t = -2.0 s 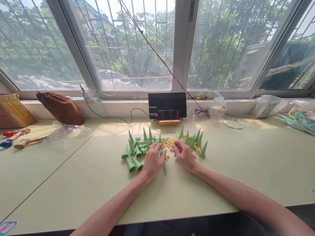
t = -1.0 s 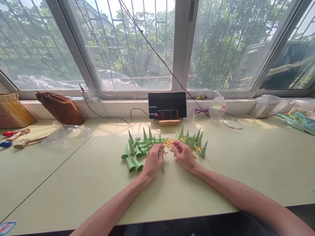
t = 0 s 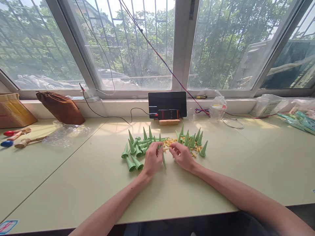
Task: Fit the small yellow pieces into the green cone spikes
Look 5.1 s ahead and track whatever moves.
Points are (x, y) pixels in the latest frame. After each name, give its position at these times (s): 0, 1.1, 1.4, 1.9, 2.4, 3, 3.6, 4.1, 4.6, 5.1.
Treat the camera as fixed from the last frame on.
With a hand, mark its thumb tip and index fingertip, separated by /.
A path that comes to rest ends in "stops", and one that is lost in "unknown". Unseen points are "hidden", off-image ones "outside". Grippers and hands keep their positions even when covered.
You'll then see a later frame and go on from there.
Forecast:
green cone spike: (163, 159) (165, 161) (165, 158) (164, 153) stops
left hand: (162, 147)/(164, 146) (164, 148)/(165, 145) (166, 150)/(166, 146) (168, 154)/(169, 147) (168, 154)/(169, 151) stops
right hand: (170, 149)/(169, 149) (169, 151)/(167, 150) (169, 150)/(167, 151) (170, 149)/(168, 152) (170, 149)/(169, 151) (170, 149)/(168, 150) (170, 148)/(170, 153) (170, 147)/(174, 157) (169, 150)/(169, 152) (169, 150)/(170, 153)

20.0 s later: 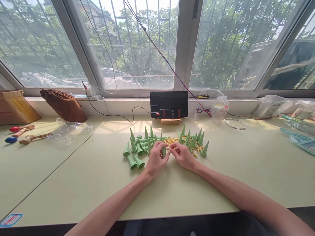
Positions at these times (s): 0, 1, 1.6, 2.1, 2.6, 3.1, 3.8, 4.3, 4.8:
green cone spike: (164, 152) (164, 152) (165, 152) (165, 153) (164, 150) (164, 152) (165, 148) (170, 154) (170, 155)
left hand: (169, 153)/(170, 148) (169, 153)/(171, 149) (169, 153)/(171, 149) (168, 146)/(170, 145) (172, 152)/(172, 150) (172, 151)/(172, 154) (170, 149)/(169, 147) (172, 157)/(174, 159) (170, 160)/(174, 159)
right hand: (170, 149)/(171, 151) (171, 149)/(172, 153) (171, 148)/(173, 154) (172, 147)/(176, 154) (172, 147)/(177, 154) (173, 147)/(177, 155) (174, 145)/(180, 154) (171, 151)/(172, 153) (172, 152)/(174, 156)

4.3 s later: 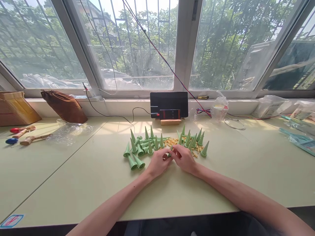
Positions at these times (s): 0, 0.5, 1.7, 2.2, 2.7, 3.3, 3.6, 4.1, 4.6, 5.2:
green cone spike: (170, 154) (170, 155) (208, 139) (205, 138) stops
green cone spike: (194, 142) (194, 142) (194, 142) (194, 142) (194, 142) (181, 137) (170, 150) (166, 143) stops
left hand: (172, 157)/(174, 159) (170, 161)/(174, 159) (171, 153)/(172, 156) (172, 153)/(172, 157) (172, 153)/(172, 156) (173, 153)/(172, 145) (173, 155)/(173, 155) (170, 149)/(170, 151) stops
right hand: (171, 152)/(172, 153) (172, 152)/(174, 156) (210, 133)/(209, 135) (207, 131)/(207, 131) (196, 134)/(196, 137) (189, 129)/(190, 135) (174, 140)/(178, 147) (175, 146)/(173, 147) (174, 149)/(169, 142) (172, 151)/(167, 146)

